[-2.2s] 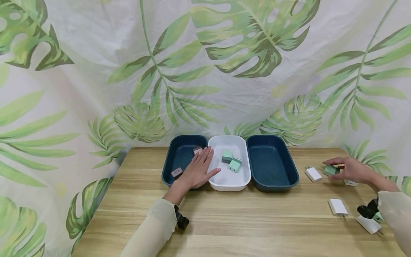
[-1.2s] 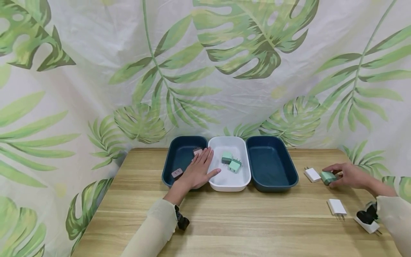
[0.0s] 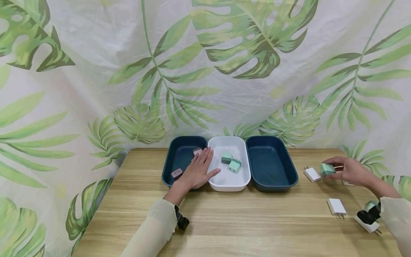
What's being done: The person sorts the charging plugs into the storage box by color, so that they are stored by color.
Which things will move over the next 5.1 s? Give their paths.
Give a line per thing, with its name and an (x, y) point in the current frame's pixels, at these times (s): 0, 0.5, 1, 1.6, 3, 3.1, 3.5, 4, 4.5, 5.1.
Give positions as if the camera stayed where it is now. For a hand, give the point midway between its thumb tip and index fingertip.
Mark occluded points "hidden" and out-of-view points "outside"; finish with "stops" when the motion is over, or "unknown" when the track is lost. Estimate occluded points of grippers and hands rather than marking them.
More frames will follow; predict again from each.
green charging plug: (328, 170) (323, 165) (312, 162) (296, 163) (255, 168) (253, 168) (245, 168) (242, 171) (242, 173) (230, 175)
right hand: (314, 169) (310, 165) (300, 163) (283, 163) (243, 168) (241, 168) (234, 169) (230, 172) (230, 171) (235, 170)

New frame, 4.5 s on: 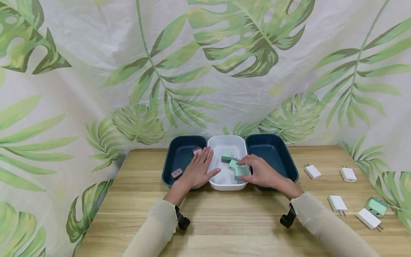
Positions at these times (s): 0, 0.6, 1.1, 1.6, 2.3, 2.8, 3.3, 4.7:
green charging plug: (241, 172) (230, 175) stops
right hand: (230, 170) (235, 170) (243, 171) (254, 173) (273, 178) (288, 179) (306, 180) (348, 197)

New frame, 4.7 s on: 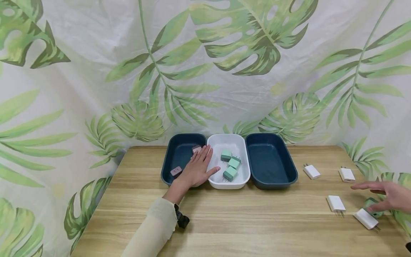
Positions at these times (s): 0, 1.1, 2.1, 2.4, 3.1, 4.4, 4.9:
green charging plug: (373, 207) (375, 208) (374, 209) (373, 207) (368, 195) (343, 179) (329, 174)
right hand: (347, 197) (357, 208) (359, 209) (358, 207) (353, 195) (330, 179) (315, 175)

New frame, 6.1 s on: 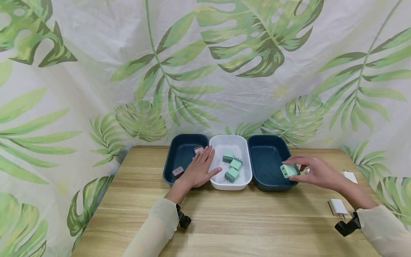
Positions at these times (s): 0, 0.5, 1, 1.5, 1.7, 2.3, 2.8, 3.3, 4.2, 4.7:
green charging plug: (290, 171) (274, 171) (260, 172) (248, 171) (245, 171) (241, 174) (236, 180) stops
right hand: (277, 171) (263, 172) (249, 172) (237, 171) (234, 172) (229, 174) (230, 174) (236, 175) (278, 178) (297, 182)

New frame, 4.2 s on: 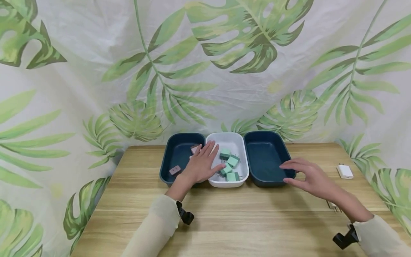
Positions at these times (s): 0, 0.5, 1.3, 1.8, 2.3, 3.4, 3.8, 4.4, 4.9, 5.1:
white charging plug: (333, 204) (333, 204) (333, 204) (333, 204) (333, 204) (332, 200) (331, 196) (326, 184) (316, 174) (313, 171)
left hand: (214, 155) (229, 157) (247, 158) (249, 160) unknown
right hand: (274, 174) (293, 177) (312, 187) (318, 193) (321, 197) (323, 200) (321, 196) (316, 184) (307, 174) (303, 172)

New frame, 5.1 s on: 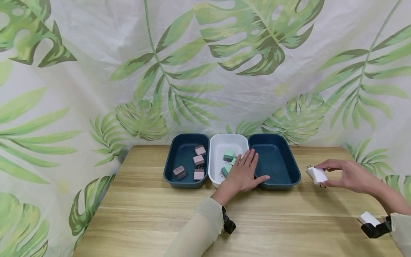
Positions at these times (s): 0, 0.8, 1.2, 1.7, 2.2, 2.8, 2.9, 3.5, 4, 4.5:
white charging plug: (319, 175) (300, 164) (293, 162) (286, 158) (283, 154) (282, 152) (282, 152) (275, 159) stops
right hand: (308, 176) (291, 166) (283, 162) (277, 158) (274, 154) (273, 152) (273, 151) (274, 150) (279, 151) (287, 152)

